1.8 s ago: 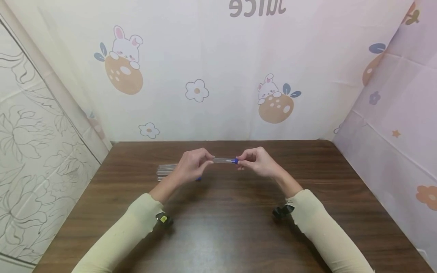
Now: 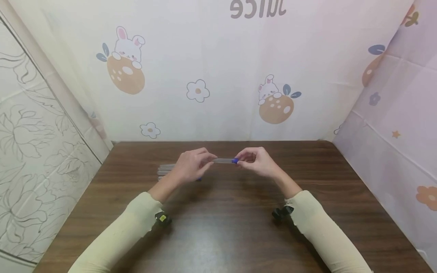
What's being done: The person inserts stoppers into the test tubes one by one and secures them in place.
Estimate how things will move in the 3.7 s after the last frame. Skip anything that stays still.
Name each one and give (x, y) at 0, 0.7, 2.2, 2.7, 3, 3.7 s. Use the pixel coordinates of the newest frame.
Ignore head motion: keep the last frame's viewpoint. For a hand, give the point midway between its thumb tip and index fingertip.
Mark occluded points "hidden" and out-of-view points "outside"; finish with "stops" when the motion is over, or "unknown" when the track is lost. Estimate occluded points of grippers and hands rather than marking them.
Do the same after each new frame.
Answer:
clear test tube with blue stopper: (219, 161) (212, 163) (189, 174) (189, 181) stops
left hand: (221, 162) (213, 164) (190, 177) (190, 184) stops
right hand: (243, 163) (246, 160) (264, 161) stops

